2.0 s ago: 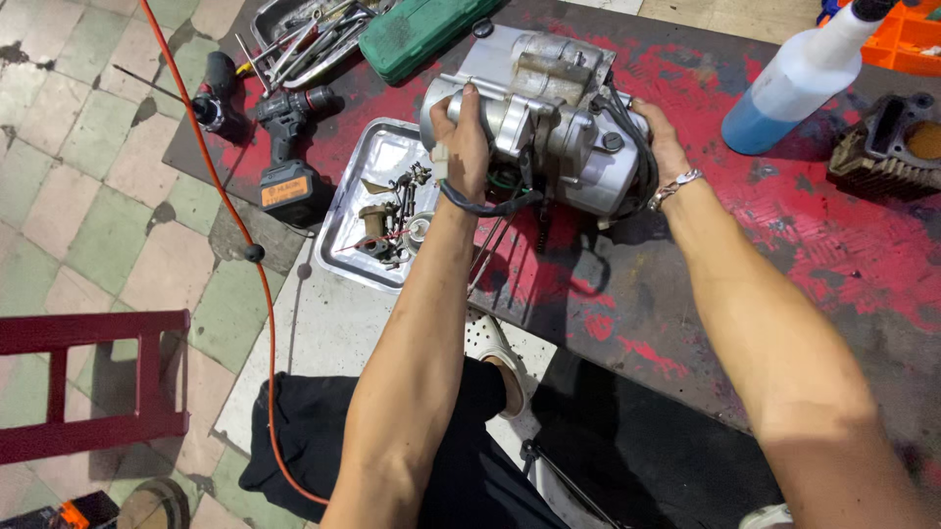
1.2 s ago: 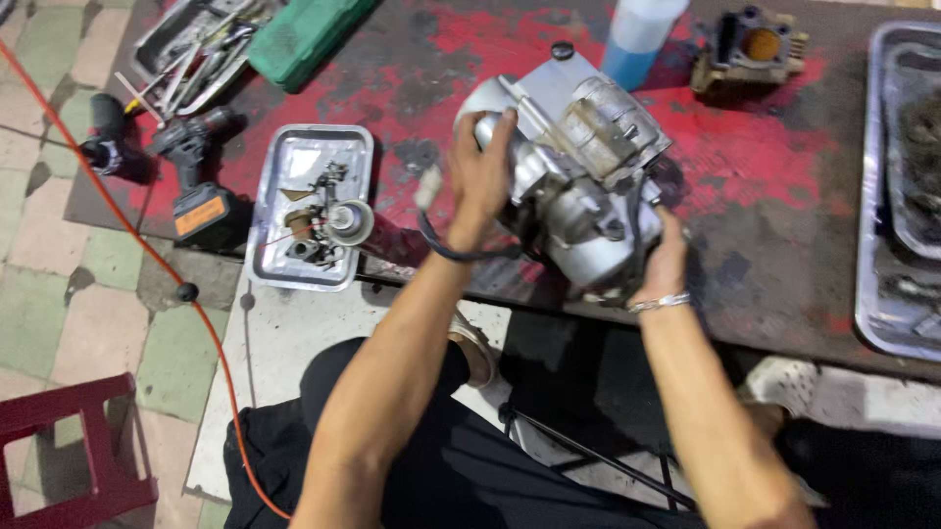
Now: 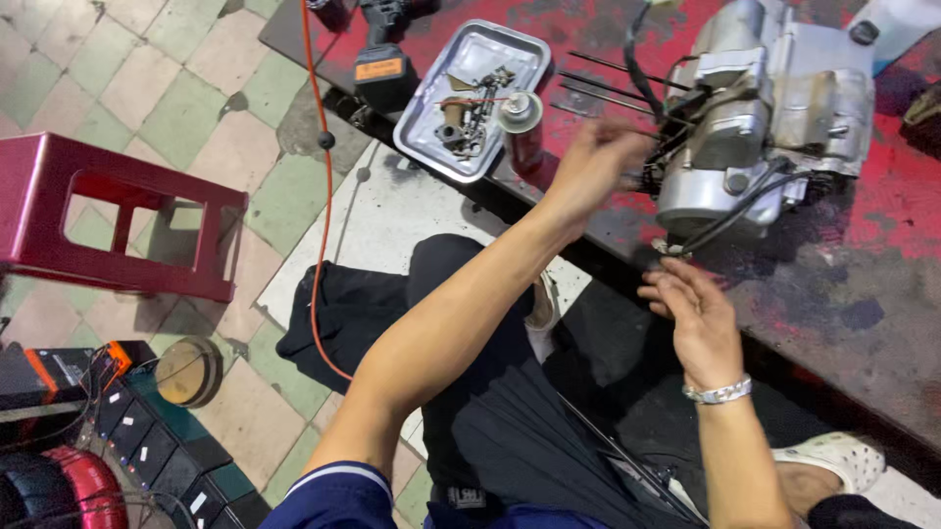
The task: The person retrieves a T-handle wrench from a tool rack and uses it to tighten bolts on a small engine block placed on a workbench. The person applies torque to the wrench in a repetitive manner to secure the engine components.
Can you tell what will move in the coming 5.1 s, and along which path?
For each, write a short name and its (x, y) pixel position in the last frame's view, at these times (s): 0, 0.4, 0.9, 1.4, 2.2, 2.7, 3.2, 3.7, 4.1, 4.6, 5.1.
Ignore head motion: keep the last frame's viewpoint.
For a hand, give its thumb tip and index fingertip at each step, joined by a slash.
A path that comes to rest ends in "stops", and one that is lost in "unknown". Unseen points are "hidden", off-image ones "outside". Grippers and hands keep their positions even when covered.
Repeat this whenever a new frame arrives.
left hand: (637, 146)/(632, 137) (525, 130)/(527, 132) (426, 80)/(432, 88) (389, 48)/(397, 59) (276, 16)/(284, 19) outside outside outside outside outside outside
right hand: (666, 283)/(665, 261) (564, 221)/(556, 210) (449, 87)/(445, 91) (381, 26)/(388, 38) (342, 23)/(352, 32) outside outside (226, 18)/(244, 49) (217, 33)/(230, 46) outside outside

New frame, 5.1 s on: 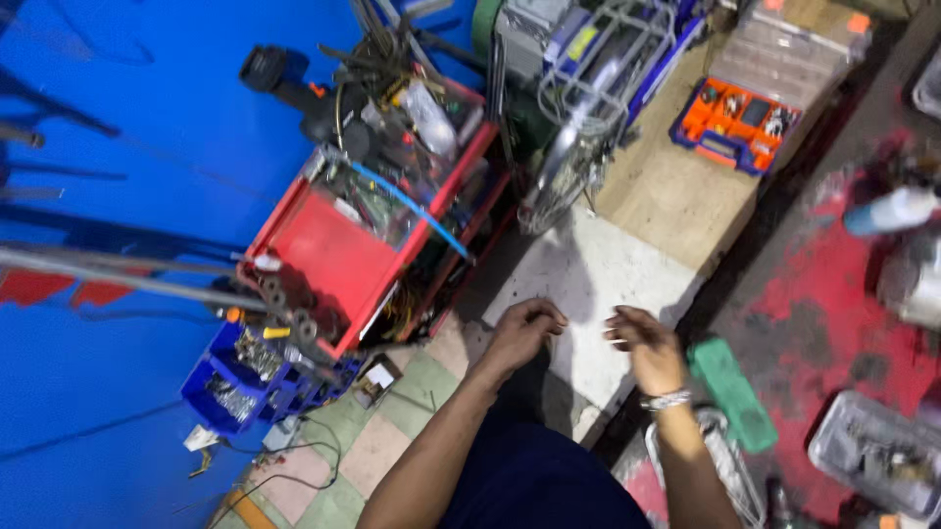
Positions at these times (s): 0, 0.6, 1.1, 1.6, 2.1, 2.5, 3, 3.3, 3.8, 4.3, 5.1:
metal T-handle wrench: hidden (518, 127) (474, 179) (480, 199) (502, 174) (718, 502) outside outside outside outside outside
left hand: (553, 317)/(560, 320) (542, 165)/(515, 148) (498, 198)/(491, 192) (489, 217)/(478, 217) (514, 180)/(505, 172) (720, 524)/(713, 495) outside outside outside outside outside
right hand: (622, 325)/(616, 310) (562, 275)/(559, 268) (556, 279)/(553, 270) (560, 289)/(561, 283) (637, 319)/(640, 311) (658, 500)/(637, 493) outside outside outside outside outside

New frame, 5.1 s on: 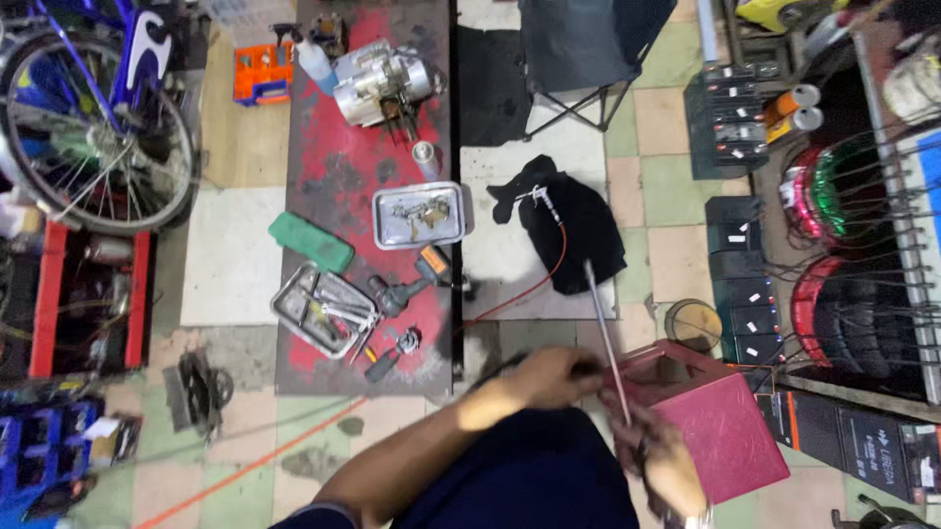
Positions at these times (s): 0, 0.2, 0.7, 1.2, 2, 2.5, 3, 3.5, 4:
metal T-handle wrench: (610, 353) (634, 283) (614, 109) outside (451, 12) (459, 29) (439, 24) (442, 16) (446, 11)
left hand: (602, 375)/(601, 358) (629, 287)/(625, 277) (631, 126)/(627, 127) outside outside (464, 15)/(470, 24) (444, 20)/(451, 35) outside outside
right hand: (624, 415)/(607, 397) (654, 335)/(637, 319) (649, 155)/(630, 152) outside outside/(478, 4) (482, 15)/(486, 24) (463, 16)/(469, 23) (466, 29)/(465, 38) (465, 35)/(458, 43)

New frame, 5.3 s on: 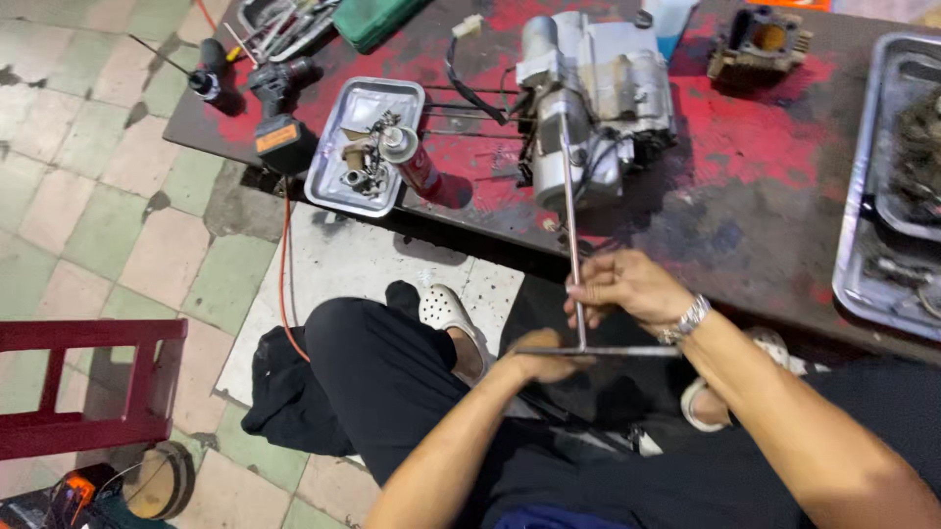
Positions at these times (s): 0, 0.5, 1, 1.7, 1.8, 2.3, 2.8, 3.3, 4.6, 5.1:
metal T-handle wrench: (573, 242) (578, 237) (572, 234) (574, 238) (571, 241) (571, 235) (571, 235) (569, 254) (564, 276) (544, 269)
left hand: (588, 360)/(568, 360) (570, 218)/(566, 233) (574, 216)/(587, 194) (583, 215)/(591, 201) (586, 223)/(583, 222) (576, 210)/(587, 196) (576, 157)/(577, 155) (562, 131)/(566, 140) (562, 241)/(567, 252) (544, 222)/(556, 236)
right hand: (572, 292)/(565, 290) (568, 297)/(586, 299) (584, 291)/(558, 291) (576, 292)/(561, 298) (568, 301)/(569, 303) (570, 294)/(568, 297) (569, 284)/(549, 276) (565, 297)/(565, 300) (561, 294)/(558, 311) (541, 317)/(519, 310)

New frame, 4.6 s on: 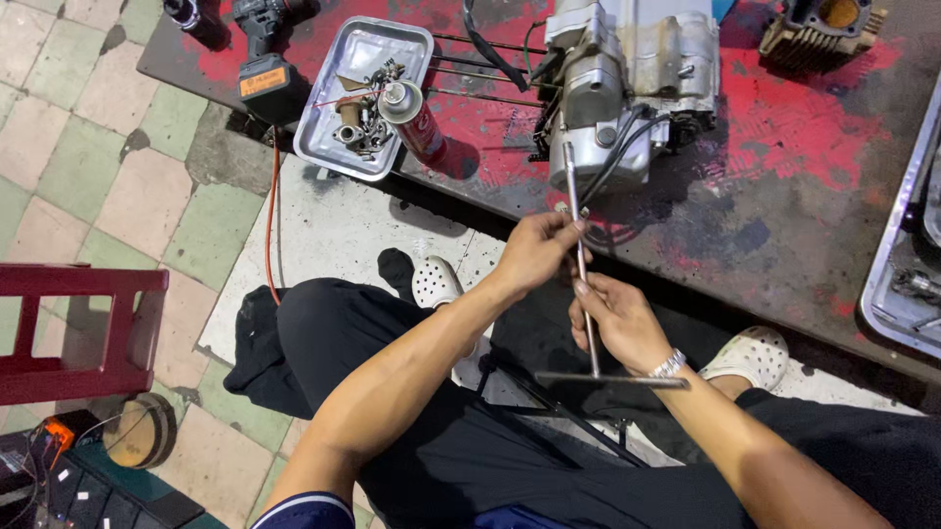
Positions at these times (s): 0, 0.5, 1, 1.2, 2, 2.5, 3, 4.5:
metal T-handle wrench: (582, 264) (561, 255) (554, 253) (548, 255) (561, 238) (565, 248) stops
left hand: (584, 223)/(588, 235) (565, 198)/(577, 215) (607, 367)/(589, 349) (624, 355)/(567, 376) (505, 295)/(514, 309) (539, 298)/(548, 296) (575, 260)/(546, 268) (563, 373)/(533, 343)
right hand: (578, 286)/(572, 304) (554, 315)/(530, 302) (571, 313)/(555, 319) (542, 314)/(536, 325) (553, 315)/(550, 305) (560, 304)/(554, 302) (546, 309)/(557, 309) (552, 293)/(560, 294)

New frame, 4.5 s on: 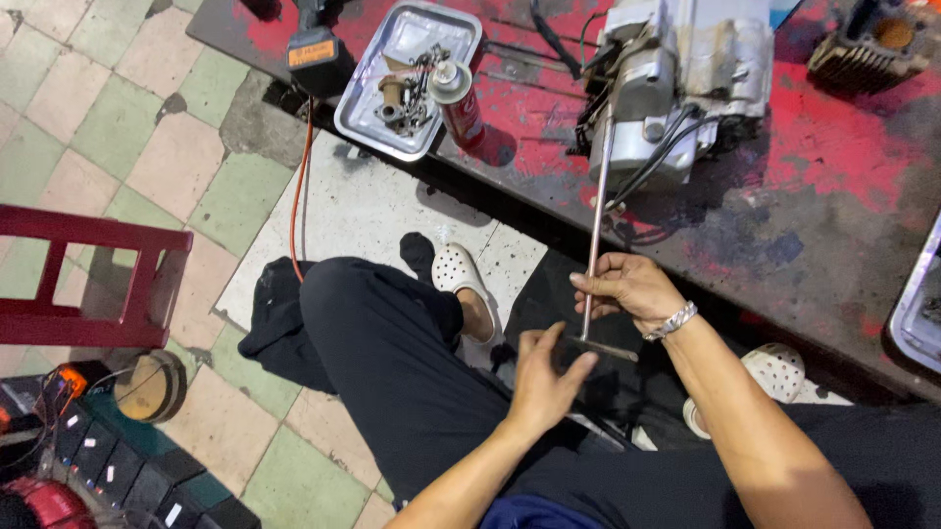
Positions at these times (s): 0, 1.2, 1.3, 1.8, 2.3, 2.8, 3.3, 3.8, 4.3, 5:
metal T-handle wrench: (597, 235) (596, 232) (591, 233) (594, 229) (590, 239) (583, 243) (578, 240) (578, 244) (579, 237) (584, 245)
left hand: (586, 357)/(558, 325) (575, 328)/(621, 347) (560, 321)/(567, 349) (567, 252)/(548, 243) (606, 237)/(585, 249) (596, 233)/(593, 244) (596, 226)/(602, 233) (602, 217)/(612, 221) (603, 207)/(613, 212) (601, 250)/(578, 252)
right hand: (581, 278)/(588, 280) (583, 270)/(574, 272) (584, 274)/(572, 272) (580, 271)/(587, 274) (609, 316)/(567, 356) (586, 358)/(611, 343) (536, 400)/(541, 354) (555, 381)/(571, 332) (563, 308)/(556, 291) (559, 312)/(578, 320)

